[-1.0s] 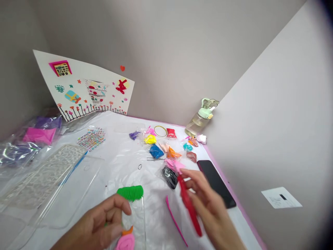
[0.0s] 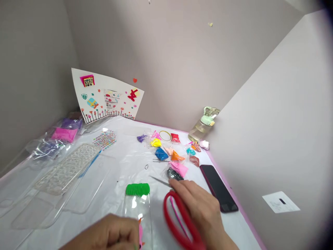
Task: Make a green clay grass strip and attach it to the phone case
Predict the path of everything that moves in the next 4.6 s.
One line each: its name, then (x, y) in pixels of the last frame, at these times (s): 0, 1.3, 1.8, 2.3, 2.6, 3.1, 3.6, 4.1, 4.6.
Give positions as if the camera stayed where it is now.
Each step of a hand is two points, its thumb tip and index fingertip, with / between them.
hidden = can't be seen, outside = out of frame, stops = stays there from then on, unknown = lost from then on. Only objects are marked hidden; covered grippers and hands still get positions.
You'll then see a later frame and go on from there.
clear phone case with pink clay duck and green grass: (138, 208) (134, 218) (140, 227) stops
red-handled scissors: (178, 208) (170, 204) (171, 222) (171, 222) (167, 220) (164, 214) stops
left hand: outside (135, 209)/(136, 208) (139, 213)/(145, 203) (140, 210)/(149, 197) (138, 204)/(144, 199) (139, 210)/(148, 203) (139, 209)/(147, 205) (141, 209)/(144, 208) (139, 210)/(142, 209)
right hand: (181, 193)/(169, 183) (164, 197)/(156, 214) (180, 209)/(169, 211) (174, 206)/(167, 209) (173, 207)/(167, 213) (172, 206)/(166, 209) (171, 207)/(166, 211) stops

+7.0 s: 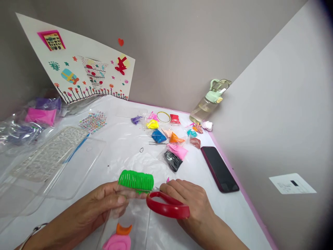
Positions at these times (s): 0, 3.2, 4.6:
red-handled scissors: (163, 201) (176, 210) (176, 210)
multicolored clay ball: hidden outside (200, 187)
right hand: (166, 192)/(161, 197) (38, 245)/outside unknown

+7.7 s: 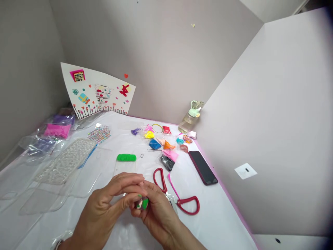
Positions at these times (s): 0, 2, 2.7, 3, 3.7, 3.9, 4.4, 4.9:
clear phone case with pink clay duck and green grass: (125, 167) (125, 167) (135, 175) (146, 173) (143, 180) (140, 179) (137, 181) (152, 218)
left hand: (140, 189)/(144, 187) (116, 172)/(112, 162) (122, 166)/(119, 157) (120, 163)/(121, 159) (132, 175)/(136, 168) (130, 172)/(134, 170) (128, 171)/(132, 166) (131, 179)/(138, 194)
right hand: (140, 179)/(134, 185) (166, 242)/(156, 241) (143, 168)/(142, 160) (151, 163)/(149, 161) (147, 169)/(148, 160) (148, 167)/(145, 162) (148, 168)/(144, 167) (150, 207)/(144, 209)

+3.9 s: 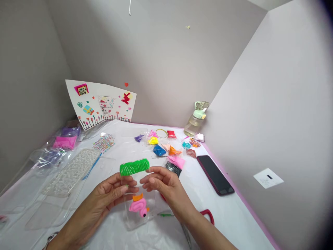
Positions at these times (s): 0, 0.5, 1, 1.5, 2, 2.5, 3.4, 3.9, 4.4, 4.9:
clear phone case with pink clay duck and green grass: (138, 194) (135, 196) (152, 243) (140, 221) (141, 182) (142, 184) (136, 189) stops
left hand: (131, 184)/(135, 181) (129, 183)/(133, 177) (132, 192)/(139, 210) (136, 198)/(138, 201) (127, 182)/(126, 188) (131, 190)/(129, 192) (121, 186)/(119, 190) (123, 189)/(123, 193) (125, 191)/(122, 196) (132, 195)/(131, 197)
right hand: (149, 178)/(146, 172) (149, 180)/(146, 178) (152, 226)/(145, 229) (133, 191)/(131, 186) (152, 185)/(149, 183) (151, 186)/(151, 185) (170, 217)/(169, 215) (172, 213)/(174, 221) (167, 213)/(165, 220) (160, 203)/(161, 207)

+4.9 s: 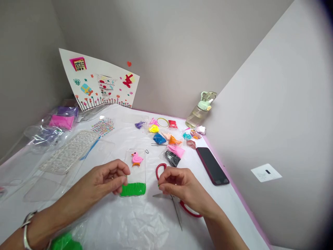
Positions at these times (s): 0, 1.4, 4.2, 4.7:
red-handled scissors: (174, 200) (174, 199) (203, 184) (203, 184)
left hand: (130, 177)/(129, 179) (117, 158)/(116, 165) unknown
right hand: (158, 187)/(159, 190) (175, 181)/(168, 182) (101, 248)/(100, 232) unknown

